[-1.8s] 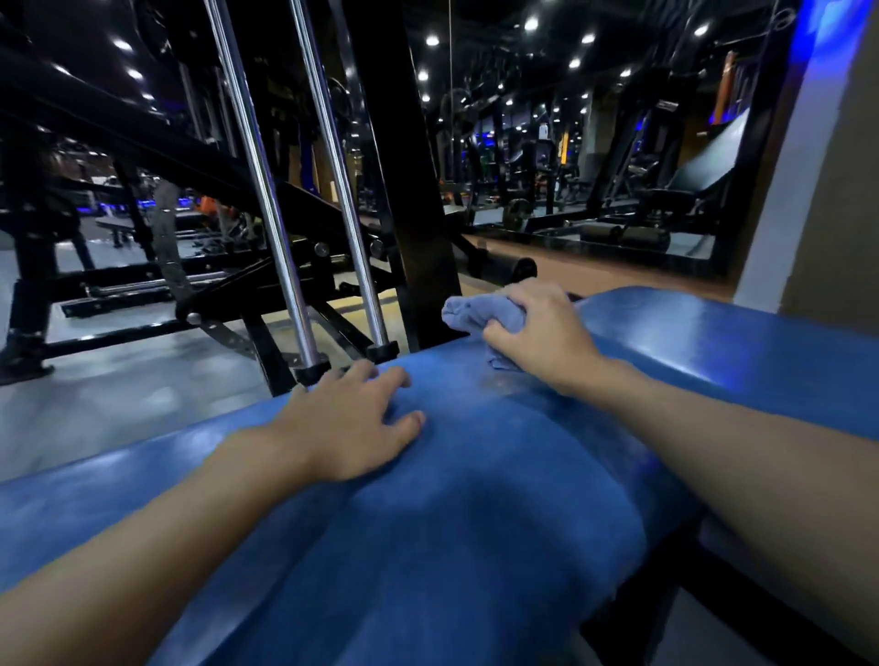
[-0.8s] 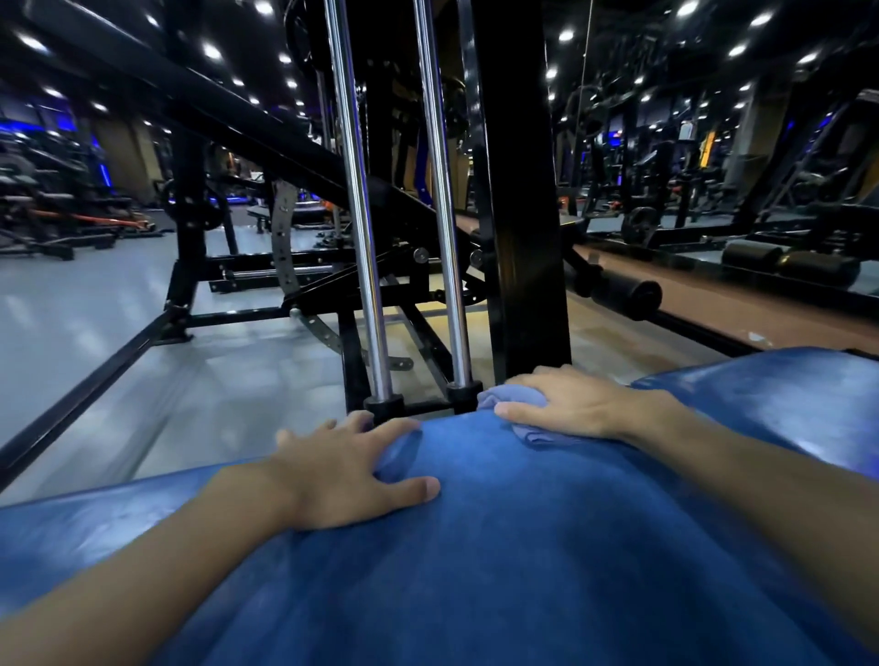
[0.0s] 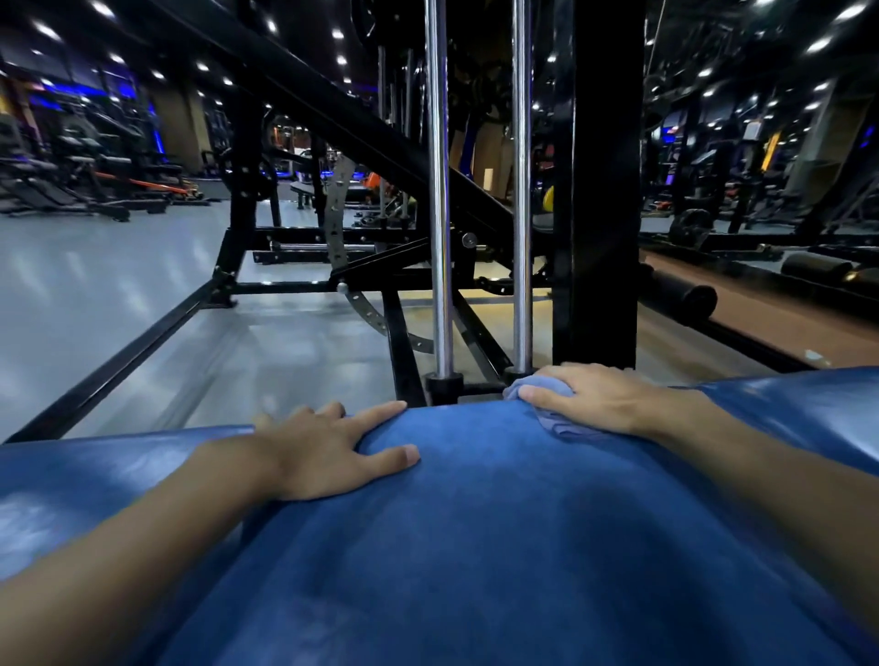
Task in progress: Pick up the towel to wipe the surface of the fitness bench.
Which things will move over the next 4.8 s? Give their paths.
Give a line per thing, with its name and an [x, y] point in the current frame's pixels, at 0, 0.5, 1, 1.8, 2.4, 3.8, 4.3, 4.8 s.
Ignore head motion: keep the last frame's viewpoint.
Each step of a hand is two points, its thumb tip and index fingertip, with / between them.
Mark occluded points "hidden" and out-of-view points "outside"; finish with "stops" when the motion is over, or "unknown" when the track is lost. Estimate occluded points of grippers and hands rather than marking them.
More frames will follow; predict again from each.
light blue towel: [552, 404] [508, 409] [423, 421] [382, 441] [335, 449] [200, 466] [130, 471] outside
left hand: [421, 447]/[409, 401] [404, 460]/[379, 401] [393, 382]/[391, 350] [423, 417]/[427, 397] [380, 425]/[401, 400] [245, 449]/[285, 411] [170, 461]/[229, 427] outside/[71, 439]
right hand: [522, 380]/[516, 388] [482, 386]/[484, 394] [395, 411]/[397, 398] [480, 450]/[502, 388] [456, 454]/[477, 405] [304, 465]/[368, 418] [176, 485]/[258, 422] [22, 518]/[128, 437]

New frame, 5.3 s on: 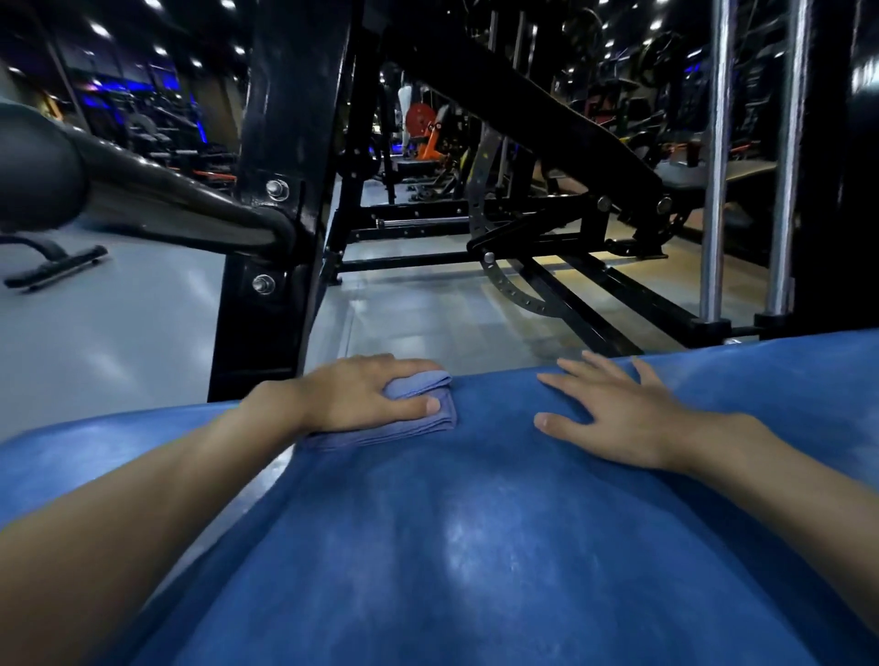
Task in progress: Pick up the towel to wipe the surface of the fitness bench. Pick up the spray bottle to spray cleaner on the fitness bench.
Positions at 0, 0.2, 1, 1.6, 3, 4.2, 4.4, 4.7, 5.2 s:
light blue towel: [396, 415] [384, 417] [301, 427] [208, 430] outside hidden hidden outside hidden
left hand: [441, 399]/[453, 365] [433, 403]/[439, 375] [353, 412]/[359, 387] [247, 411]/[265, 389] outside/[14, 445] unknown
right hand: [532, 414]/[534, 371] [436, 431]/[455, 372] [323, 462]/[375, 383] [210, 473]/[277, 397] outside/[71, 478] outside unknown

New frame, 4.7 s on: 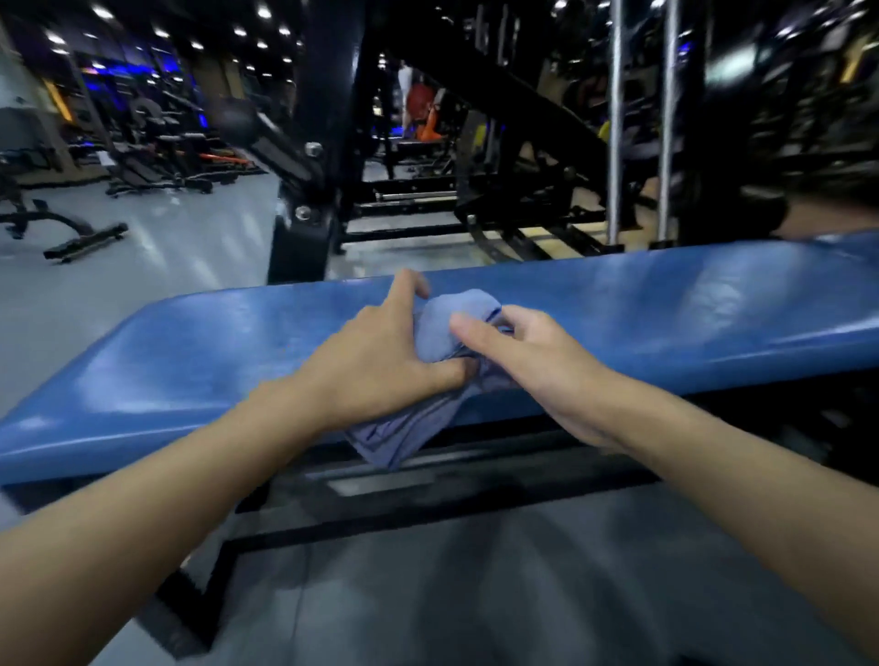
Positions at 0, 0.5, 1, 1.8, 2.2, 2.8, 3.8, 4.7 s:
light blue towel: [437, 364] outside hidden hidden hidden hidden outside outside
left hand: [480, 364]/[436, 301] outside unknown
right hand: [444, 322]/[448, 338] outside unknown

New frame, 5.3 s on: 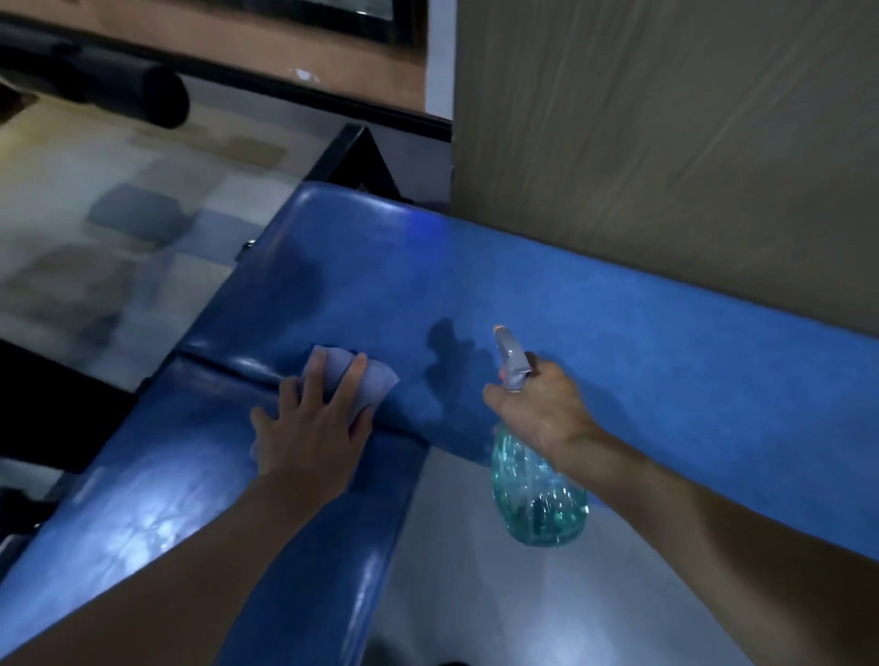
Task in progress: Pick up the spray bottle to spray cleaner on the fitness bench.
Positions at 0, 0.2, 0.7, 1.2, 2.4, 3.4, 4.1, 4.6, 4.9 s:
light blue towel: [338, 390] [284, 411] [189, 506] outside outside hidden hidden hidden hidden
green spray bottle: [536, 461] [467, 427] [386, 453] outside outside hidden hidden hidden hidden
left hand: [362, 410]/[352, 363] [314, 433]/[297, 384] [231, 521]/[202, 471] outside outside unknown
right hand: [491, 386]/[499, 386] [421, 365]/[434, 364] [325, 405]/[332, 391] [288, 652]/[315, 620] outside unknown

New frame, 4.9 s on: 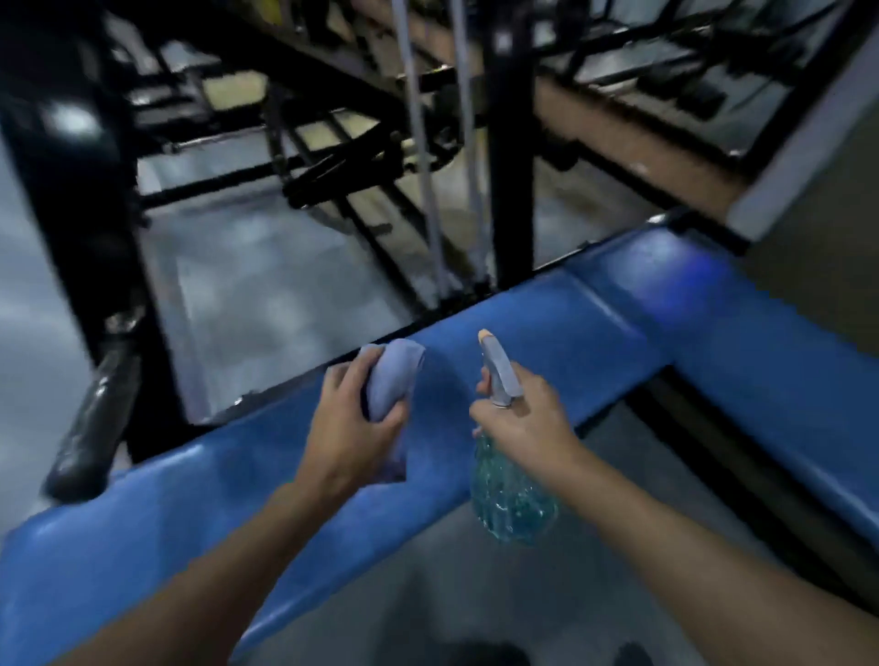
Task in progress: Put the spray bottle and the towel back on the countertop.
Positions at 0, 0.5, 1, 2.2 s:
light blue towel: [389, 398] outside outside outside
green spray bottle: [511, 461] outside hidden outside
left hand: [403, 403]/[385, 351] outside unknown
right hand: [479, 411]/[480, 396] outside unknown

